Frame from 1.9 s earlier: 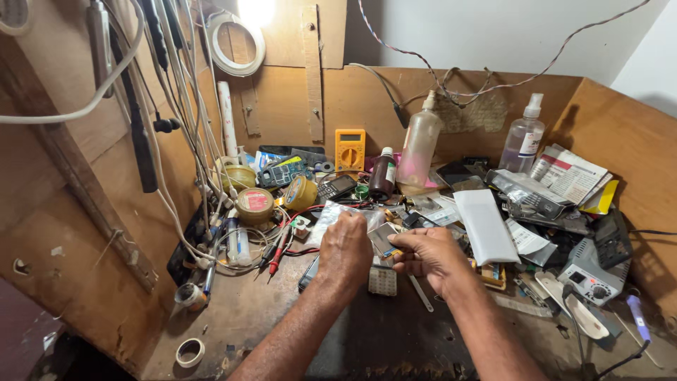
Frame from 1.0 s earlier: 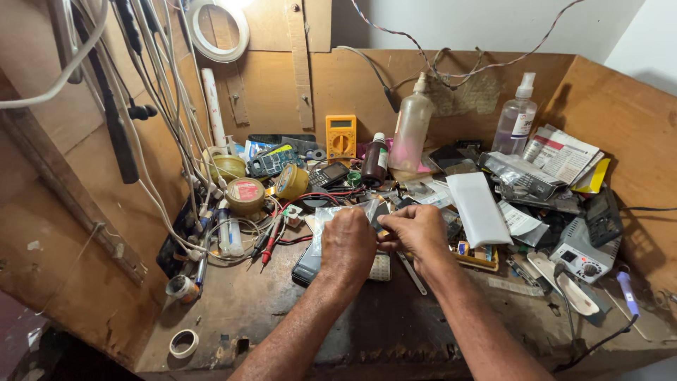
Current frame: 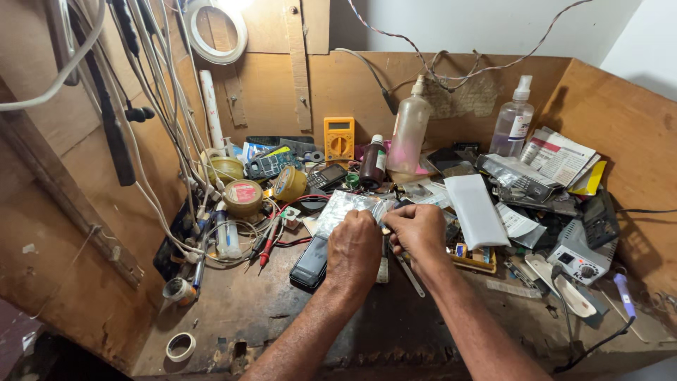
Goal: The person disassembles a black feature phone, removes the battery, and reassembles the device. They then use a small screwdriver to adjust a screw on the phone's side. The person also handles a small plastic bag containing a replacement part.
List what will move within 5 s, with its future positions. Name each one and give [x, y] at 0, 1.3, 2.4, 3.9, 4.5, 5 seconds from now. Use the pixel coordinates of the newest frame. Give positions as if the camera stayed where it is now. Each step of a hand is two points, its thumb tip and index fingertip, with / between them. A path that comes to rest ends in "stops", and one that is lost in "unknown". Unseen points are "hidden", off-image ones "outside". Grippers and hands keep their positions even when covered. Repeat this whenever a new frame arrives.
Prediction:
clear plastic zip bag: [347, 210] [382, 209] [393, 253] [408, 231] [428, 219] [426, 219]
small phone LCD screen: hidden [384, 234] [387, 270] [396, 253] [410, 245] [410, 245]
left hand: [370, 227]/[367, 228] [376, 208]/[374, 202] [382, 222]/[381, 217] [380, 201]/[385, 203] [413, 207]/[406, 208] [413, 204]/[406, 206]
right hand: [384, 216]/[386, 220] [386, 201]/[384, 199] [409, 237]/[398, 220] [446, 227]/[446, 226] [578, 278]/[590, 278] [595, 278]/[595, 283]

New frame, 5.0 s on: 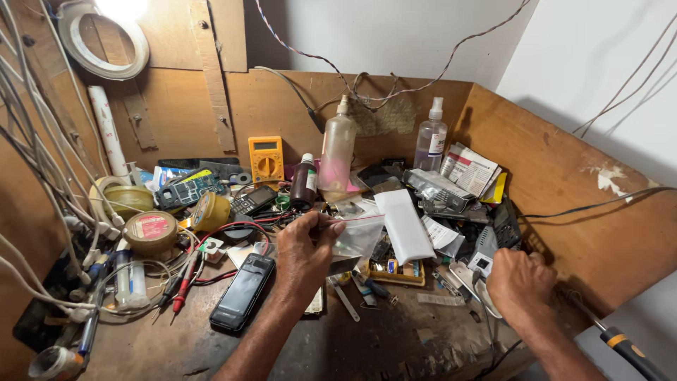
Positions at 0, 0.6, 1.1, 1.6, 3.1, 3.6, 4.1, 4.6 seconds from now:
black feature phone: [243, 293] [243, 293] [243, 293] [243, 293] [249, 257] [249, 259] [250, 259] [242, 269]
clear plastic zip bag: [355, 239] [356, 239] [352, 236] [405, 239] [420, 243] stops
small phone LCD screen: [343, 266] [344, 267] [339, 264] [389, 271] [409, 257] stops
left hand: [342, 225]/[336, 227] [342, 225]/[337, 224] [337, 224]/[333, 223] [381, 224]/[378, 227] [229, 252]/[255, 244] [229, 253]/[256, 244] [233, 253]/[258, 246] [239, 252]/[250, 239]
right hand: [506, 277]/[507, 281] [499, 274]/[509, 278] [492, 261]/[491, 265] [408, 251]/[418, 225] [305, 283]/[319, 268] [292, 300]/[315, 272] [288, 307]/[312, 265] [312, 285]/[330, 274]

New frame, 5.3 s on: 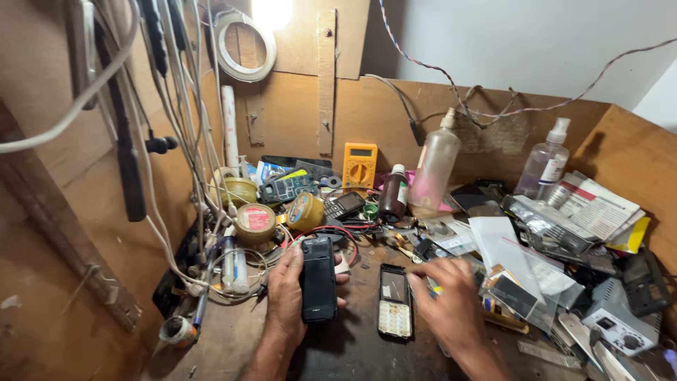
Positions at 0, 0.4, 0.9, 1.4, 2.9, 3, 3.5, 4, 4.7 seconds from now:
left hand: [295, 246]/[323, 244] [297, 246]/[325, 246] [298, 246]/[327, 246] [299, 245]/[322, 246] [299, 246]/[321, 244] [299, 246]/[321, 244] [305, 247]/[325, 246] [304, 246]/[323, 244] [314, 248]/[325, 244]
right hand: [413, 280]/[414, 275] [364, 243]/[364, 238] [357, 240]/[360, 235] [371, 249]/[377, 249] [361, 238]/[363, 235] [356, 238]/[358, 234] [352, 238]/[360, 238] [353, 241]/[356, 237] [405, 196]/[410, 201]

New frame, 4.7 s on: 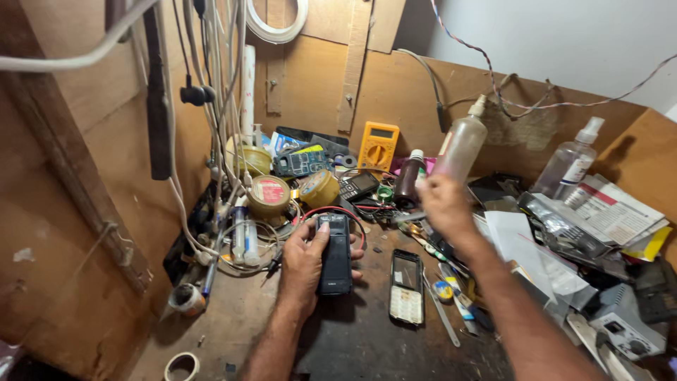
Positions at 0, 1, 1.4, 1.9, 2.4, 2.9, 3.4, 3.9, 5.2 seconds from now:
black feature phone: [334, 254] [347, 279] stops
left hand: [325, 226]/[336, 223] [358, 249]/[367, 245] [359, 250]/[368, 246] [360, 250]/[369, 246] [357, 252]/[367, 243] stops
right hand: [419, 182]/[423, 188] [358, 229]/[357, 229] [360, 234]/[360, 230] [366, 228]/[361, 227] [353, 234]/[357, 233] [360, 231]/[360, 235] [472, 246]/[472, 249] [436, 254]/[444, 255] [504, 239]/[506, 235]

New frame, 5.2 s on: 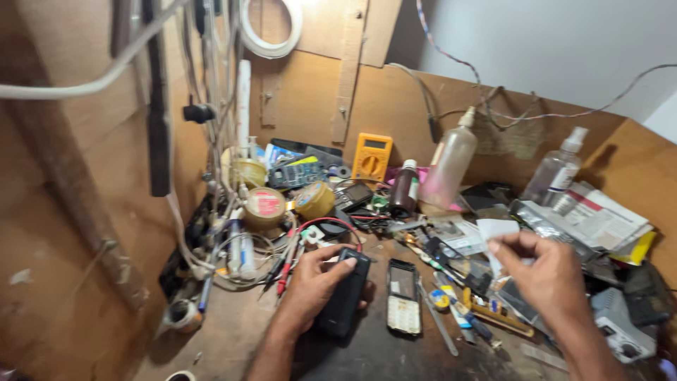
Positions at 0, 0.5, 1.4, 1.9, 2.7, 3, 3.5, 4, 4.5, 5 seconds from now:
black phone housing frame: [456, 264] [465, 264] [462, 263] [516, 258] [519, 265] stops
small blue screwdriver: hidden hidden hidden [426, 247] [426, 247] [426, 247] [434, 223] [445, 192] [386, 233] [380, 239]
right hand: [496, 247]/[497, 243] [471, 283]/[480, 264] [463, 288]/[479, 264] [516, 284]/[542, 262] [452, 250]/[454, 246] [428, 240]/[430, 234] [424, 242]/[436, 238] [450, 181]/[460, 172] [386, 226]/[389, 219] [382, 237]/[385, 226]

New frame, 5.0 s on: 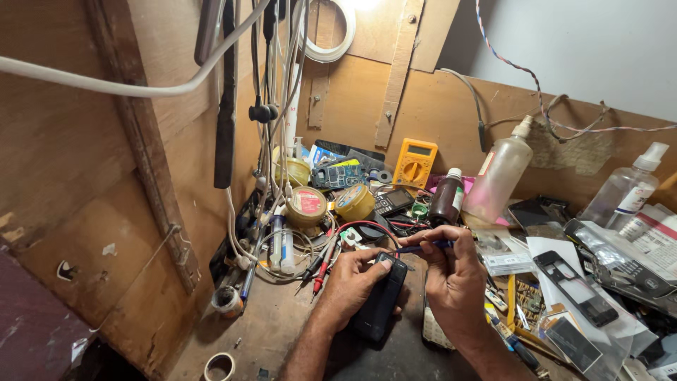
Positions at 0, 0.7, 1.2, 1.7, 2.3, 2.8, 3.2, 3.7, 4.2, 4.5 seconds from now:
small blue screwdriver: [423, 247] [423, 249] [419, 249] [422, 247] [422, 248] [422, 248] [421, 248] [419, 250] [407, 242] [405, 234]
right hand: [425, 245]/[429, 234] [426, 248]/[427, 238] [421, 249]/[424, 239] [426, 245]/[431, 237] [423, 246]/[427, 237] [424, 245]/[429, 237] [423, 246]/[429, 238] [423, 249]/[427, 240] [404, 241]/[409, 232] [399, 237]/[404, 227]

